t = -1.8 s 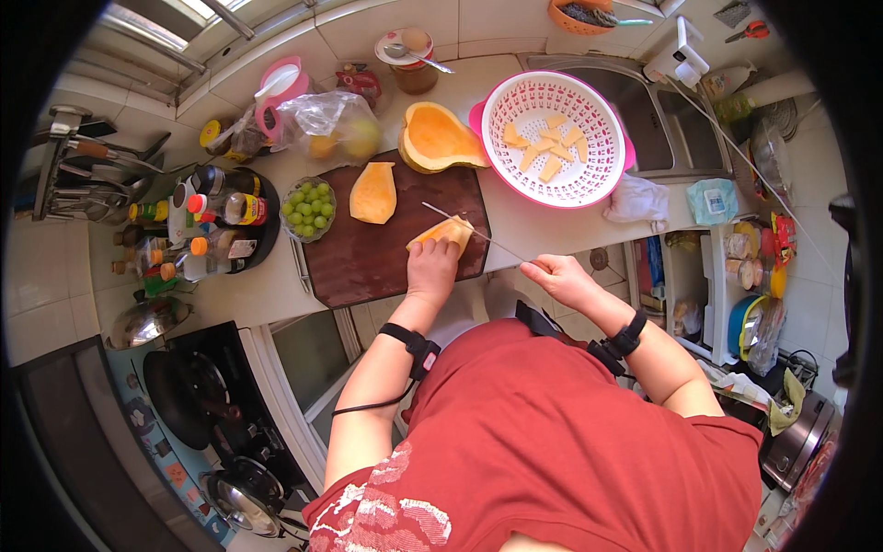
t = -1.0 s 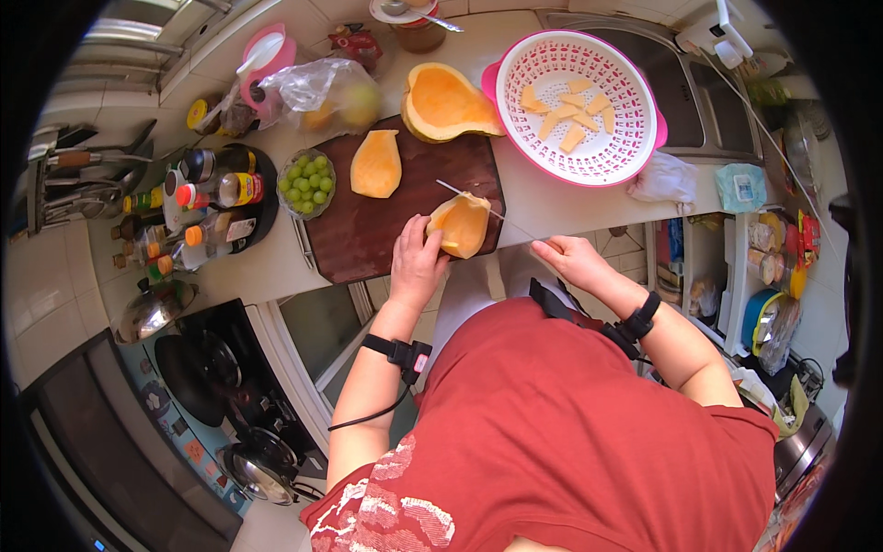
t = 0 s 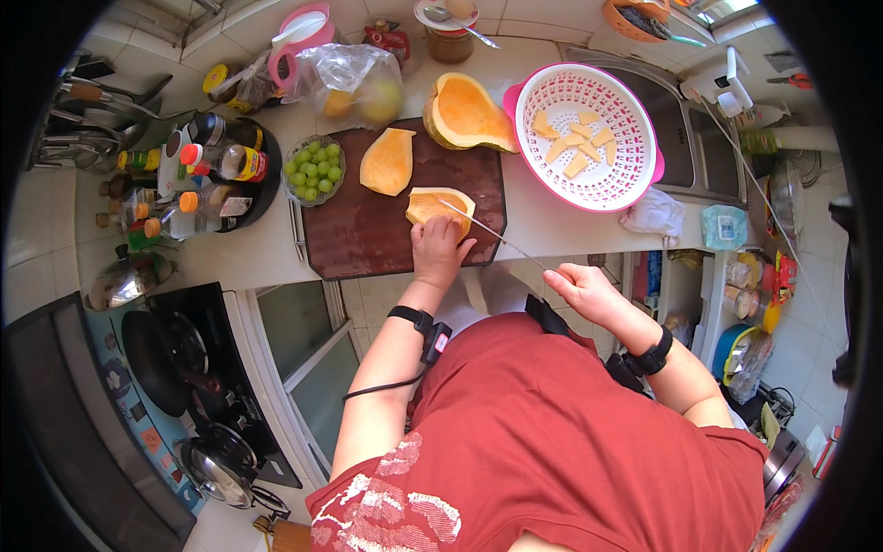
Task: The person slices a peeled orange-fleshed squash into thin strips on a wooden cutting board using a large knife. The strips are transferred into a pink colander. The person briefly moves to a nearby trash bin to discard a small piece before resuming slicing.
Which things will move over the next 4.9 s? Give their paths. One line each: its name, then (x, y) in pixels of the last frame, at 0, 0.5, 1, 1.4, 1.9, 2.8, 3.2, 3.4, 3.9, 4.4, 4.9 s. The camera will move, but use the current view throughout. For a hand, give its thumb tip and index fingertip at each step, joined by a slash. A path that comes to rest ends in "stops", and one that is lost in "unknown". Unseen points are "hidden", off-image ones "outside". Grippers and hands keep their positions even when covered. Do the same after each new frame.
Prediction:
large cleaver knife: (497, 236) (504, 245) (503, 242) (513, 235) (499, 225) (479, 220) (475, 217) (485, 232) (481, 234) (472, 222) (477, 237)
peeled hollow squash chunk: (440, 211) (453, 211) (453, 210) (461, 217) (457, 227) (456, 229) (447, 234) (449, 236) stops
left hand: (468, 237)/(458, 225) (458, 241)/(464, 232) (463, 239)/(467, 232) (459, 230)/(439, 207) (440, 234)/(428, 221) (457, 230)/(435, 220) (433, 246)/(422, 229) (436, 244)/(424, 228) (443, 240)/(432, 228) (436, 249)/(428, 232) (437, 245)/(428, 229)
right hand: (544, 276)/(554, 286) (544, 279)/(558, 280) (546, 275)/(560, 281) (549, 267)/(560, 272) (534, 259)/(542, 264) (513, 245)/(521, 257) (514, 245)/(524, 259) (523, 257)/(536, 269) (511, 259)/(527, 264) (506, 247)/(520, 256) (515, 265)/(530, 273)

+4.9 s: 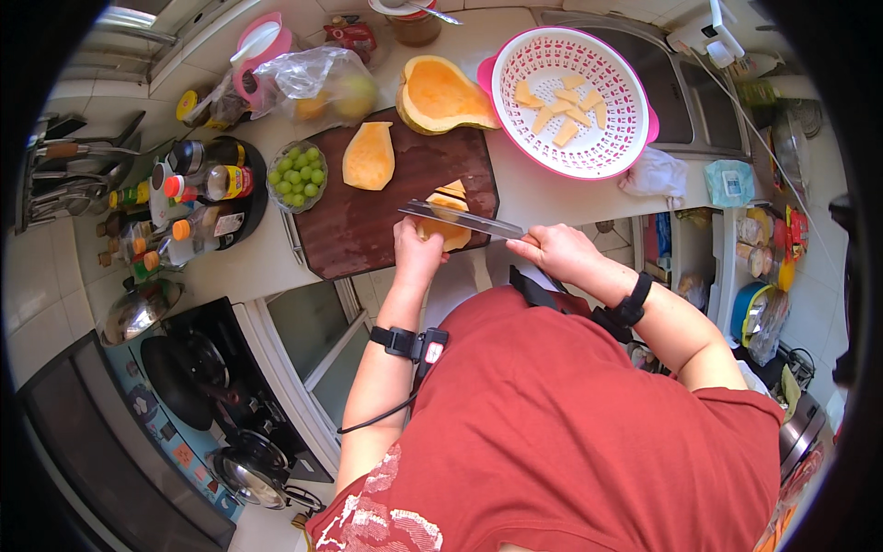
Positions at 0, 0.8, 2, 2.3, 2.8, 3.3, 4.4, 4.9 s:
large cleaver knife: (469, 221) (452, 207) (449, 211) (453, 215) (460, 223) (444, 215) (564, 192) (588, 200)
peeled hollow squash chunk: (444, 228) (445, 225) (443, 229) (440, 230) (440, 232) (439, 232) hidden (410, 227)
left hand: (432, 232)/(421, 217) (434, 236)/(423, 212) (433, 241)/(425, 216) (429, 244)/(420, 215) (434, 238)/(425, 216) (430, 242)/(419, 216) (539, 165)/(534, 151) (430, 160)/(423, 156)
right hand: (511, 245)/(529, 250) (493, 226)/(509, 236) (489, 227)/(509, 235) (503, 236)/(523, 244) (500, 241)/(521, 247) (485, 233)/(499, 235) (599, 222)/(624, 210) (630, 231)/(648, 236)

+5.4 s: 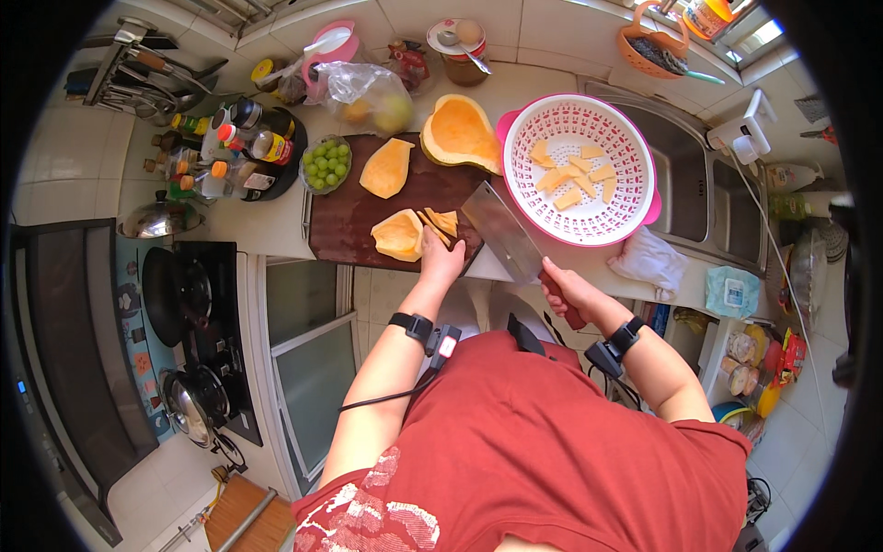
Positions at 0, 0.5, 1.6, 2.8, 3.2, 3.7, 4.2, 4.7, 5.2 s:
large cleaver knife: (509, 241) (485, 248) (624, 220) (491, 234) (466, 229) (462, 239) (455, 243) (448, 231) (448, 236)
peeled hollow squash chunk: (399, 236) (399, 236) (399, 236) (418, 219) (430, 228) (436, 229) (429, 245) stops
small bunch of short squash slices: (440, 222) (439, 217) (559, 192) (559, 192) (559, 192) (559, 192) (559, 192) hidden hidden
left hand: (460, 242)/(426, 225) (455, 225)/(429, 216) (502, 179)/(499, 158) (408, 228)/(405, 212) (430, 239)/(428, 240) (455, 248)/(444, 218) (441, 266)/(444, 235) stops
right hand: (545, 257)/(549, 290) (517, 259)/(520, 293) (647, 272)/(634, 299) (520, 274)/(525, 304) (494, 268)/(502, 286) (488, 270)/(503, 282) (486, 269)/(506, 283) (479, 254)/(502, 270) (480, 259)/(504, 275)

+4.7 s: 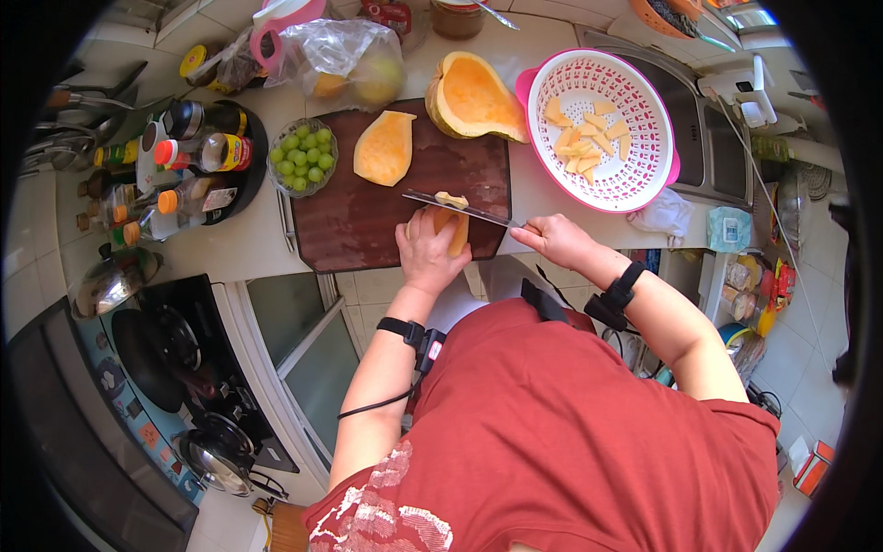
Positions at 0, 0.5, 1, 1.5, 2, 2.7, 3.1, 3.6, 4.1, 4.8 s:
large cleaver knife: (466, 210) (469, 217) (479, 228) (461, 211) (464, 220) (458, 219) (469, 229) (448, 219) (458, 228) (466, 231)
right hand: (512, 233)/(531, 243) (516, 239)/(536, 250) (528, 249)/(549, 258) (507, 235)/(525, 244) (512, 242)/(531, 251) (505, 240)/(529, 247) (517, 250)/(542, 259) (496, 238)/(516, 243) (505, 251)/(528, 255) (513, 255)/(535, 261)

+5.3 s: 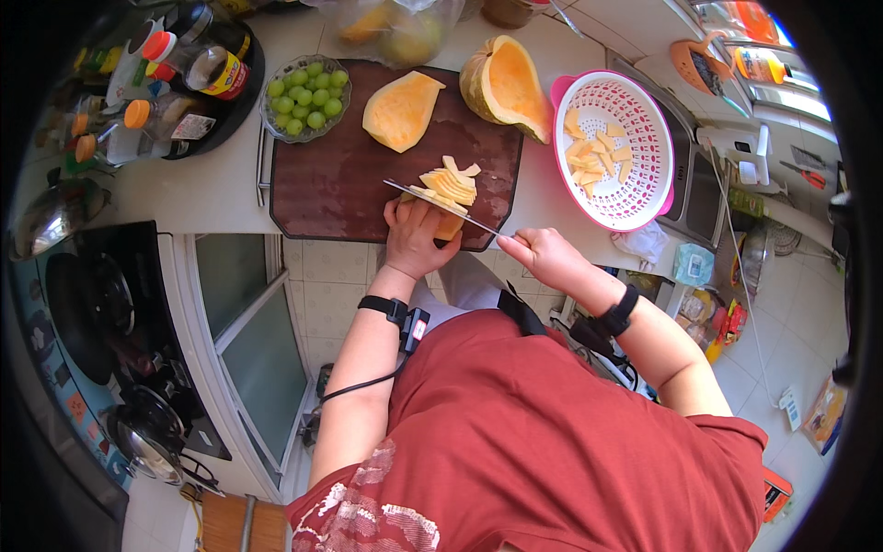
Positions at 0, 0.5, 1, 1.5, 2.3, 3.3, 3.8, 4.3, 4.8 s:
large cleaver knife: (447, 210) (438, 192) (465, 197) (521, 209) (611, 256) (569, 280) (577, 273) (535, 252) (486, 216)
peeled hollow squash chunk: (436, 217) (433, 216) (439, 219) (427, 226) (427, 226) (427, 226) (427, 226) (419, 227) (445, 209)
bunch of long squash strips: (450, 182) (450, 182) (450, 182) (450, 182) (450, 182) (443, 151) (596, 135) stops
left hand: (455, 233)/(447, 209) (441, 239)/(438, 216) (410, 229)/(418, 200) (379, 207)/(396, 188) (530, 141)/(530, 126) (453, 165)/(453, 147) (512, 167)/(504, 139) (404, 236)/(410, 210) (438, 198)/(425, 187)
right hand: (501, 242)/(518, 255) (486, 226)/(495, 237) (511, 234)/(524, 251) (567, 256)/(580, 266) (630, 297)/(642, 296) (582, 324)/(578, 332) (588, 312)/(583, 323) (564, 293)/(561, 303) (523, 259)/(530, 272)

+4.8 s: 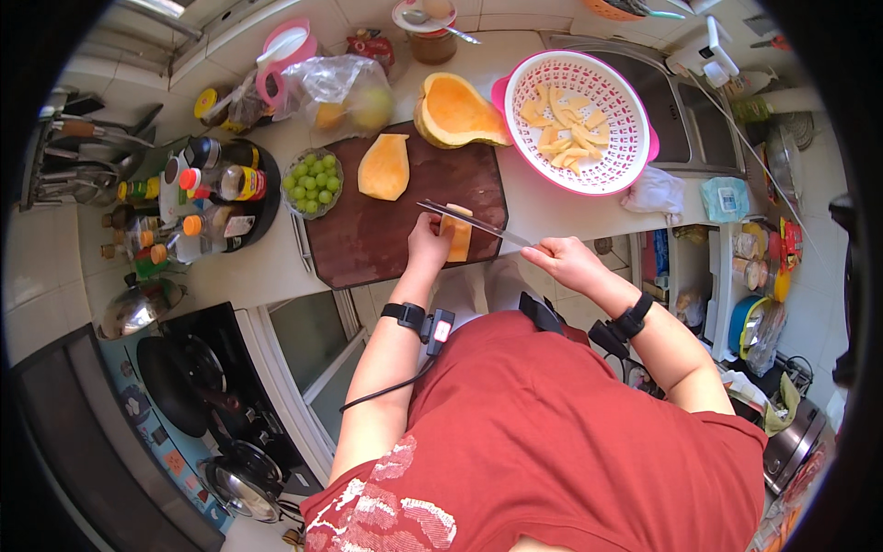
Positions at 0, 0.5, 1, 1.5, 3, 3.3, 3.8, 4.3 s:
large cleaver knife: (483, 226) (472, 221) (460, 216) (467, 221) (460, 228) (475, 237) (460, 227) (459, 235)
left hand: (451, 226)/(438, 221) (471, 236)/(457, 216) (469, 237)/(462, 222) (467, 238)/(465, 225) (469, 240)/(463, 227) (469, 243)/(457, 227) stops
right hand: (525, 252)/(543, 263) (517, 240)/(540, 251) (504, 229)/(525, 236) (510, 237)/(532, 244) (506, 240)/(531, 246) (521, 249)/(545, 257) (508, 243)/(530, 251) (505, 249)/(525, 254)

